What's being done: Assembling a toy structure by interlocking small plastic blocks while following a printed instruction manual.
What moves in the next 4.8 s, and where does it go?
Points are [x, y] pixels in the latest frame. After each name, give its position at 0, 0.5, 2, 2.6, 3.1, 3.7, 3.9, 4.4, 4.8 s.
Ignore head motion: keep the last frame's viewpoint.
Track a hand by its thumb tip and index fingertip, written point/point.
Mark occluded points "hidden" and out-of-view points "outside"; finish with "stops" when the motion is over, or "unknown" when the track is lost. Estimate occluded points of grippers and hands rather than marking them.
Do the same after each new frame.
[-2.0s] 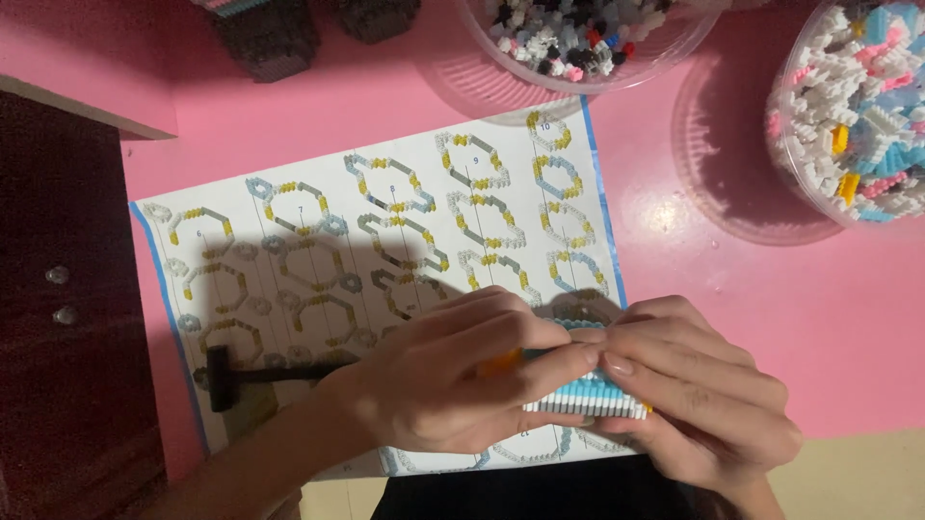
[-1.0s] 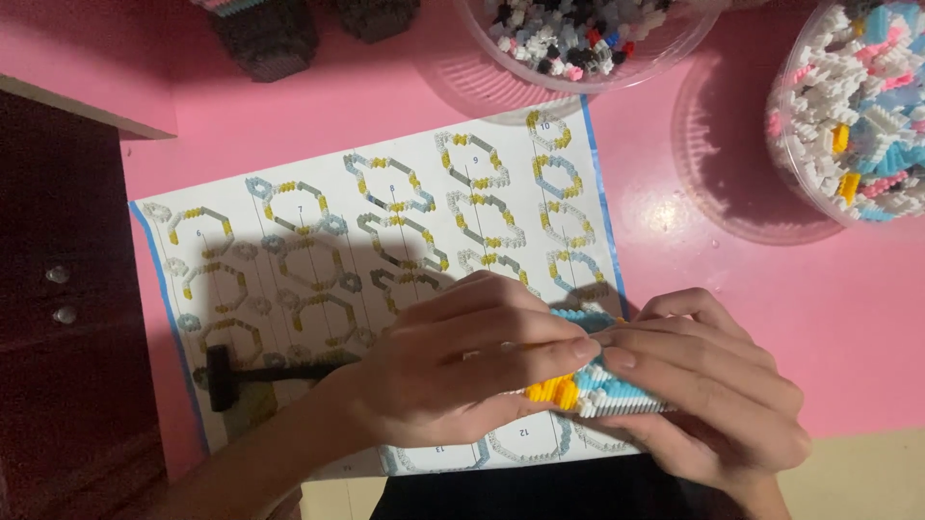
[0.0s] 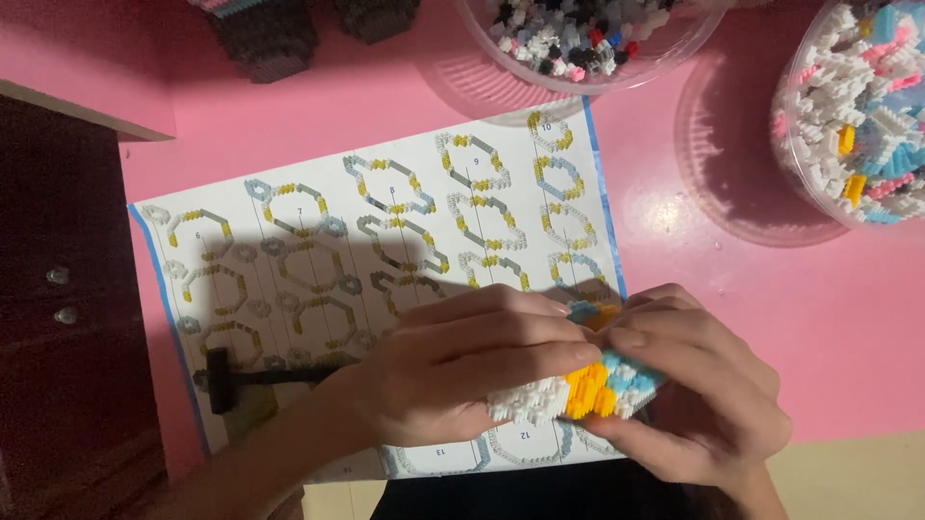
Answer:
blue, yellow and white block assembly: [578, 367] [578, 362] [578, 359] [582, 349] [576, 347] [580, 348] stops
left hand: [536, 359]/[581, 353] [561, 380]/[578, 327] [537, 348]/[580, 337] [567, 384]/[568, 326] [562, 369]/[568, 329] [561, 380]/[570, 332] [549, 378]/[569, 338] [554, 367]/[570, 327] [546, 362]/[568, 324]
right hand: [582, 418]/[619, 340] [580, 412]/[600, 341] [605, 403]/[601, 336] [608, 402]/[625, 375] [605, 392]/[604, 364] [587, 402]/[632, 332] [603, 391]/[617, 331] [572, 401]/[616, 330] [592, 397]/[602, 324]

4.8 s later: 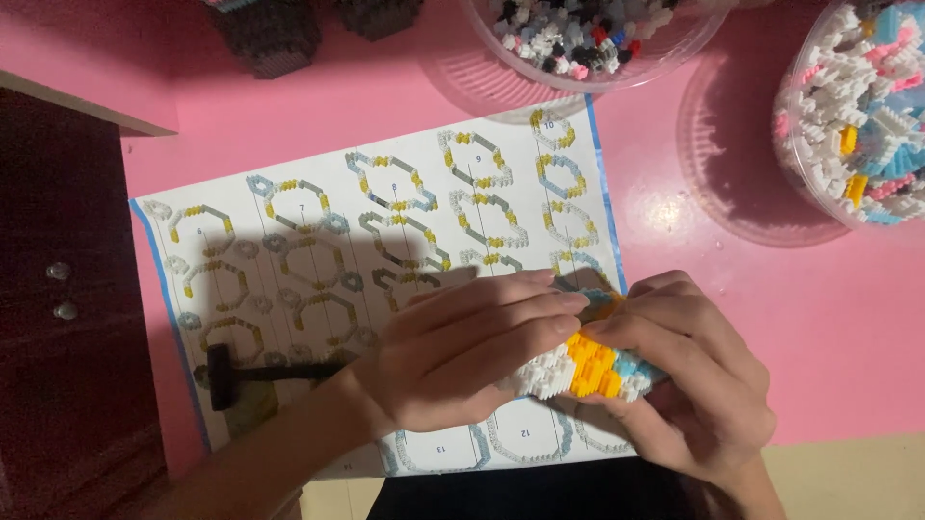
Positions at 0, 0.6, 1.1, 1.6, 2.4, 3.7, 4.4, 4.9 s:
blue, yellow and white block assembly: [587, 352] [597, 367] [585, 367] [567, 371] [568, 367] [593, 375] [580, 339] [622, 355]
left hand: [548, 361]/[570, 325] [547, 386]/[584, 306] [554, 392]/[581, 346] [563, 397]/[590, 363] [566, 380]/[591, 346] [559, 372]/[572, 333] [517, 331]/[564, 303] [525, 336]/[537, 282]
right hand: [592, 398]/[603, 325] [638, 416]/[636, 353] [644, 436]/[641, 333] [648, 439]/[612, 373] [622, 425]/[607, 365] [562, 441]/[599, 353] [598, 395]/[578, 331] [724, 444]/[738, 329]

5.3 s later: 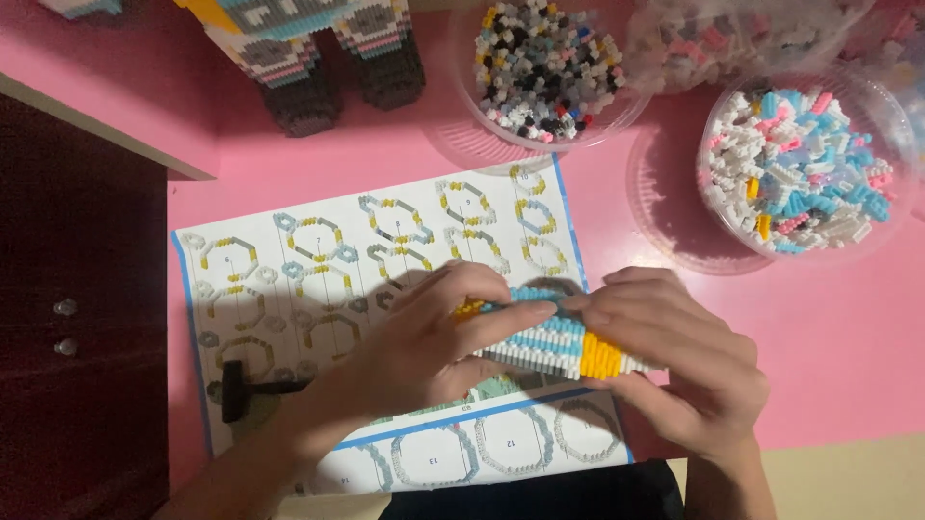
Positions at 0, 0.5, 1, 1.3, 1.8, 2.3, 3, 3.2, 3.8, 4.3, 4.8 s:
blue, yellow and white block assembly: [552, 334] [537, 329] [534, 326] [532, 328] [537, 333] [550, 347] [542, 340] [538, 336] [553, 339] [557, 344] [548, 345]
left hand: [509, 348]/[540, 310] [538, 374]/[548, 303] [542, 370]/[549, 295] [549, 376]/[548, 299] [540, 378]/[550, 303] [538, 390]/[552, 318] [543, 386]/[551, 316] [542, 384]/[551, 314] [548, 375]/[534, 299] [540, 389]/[548, 315] [549, 399]/[534, 305]
right hand: [597, 382]/[589, 323] [581, 376]/[567, 340] [578, 370]/[582, 345] [588, 371]/[587, 349] [582, 380]/[591, 354] [599, 396]/[612, 363] [590, 388]/[596, 355] [589, 387]/[594, 352] [616, 374]/[619, 340] [591, 393]/[583, 364] [610, 392]/[606, 358]

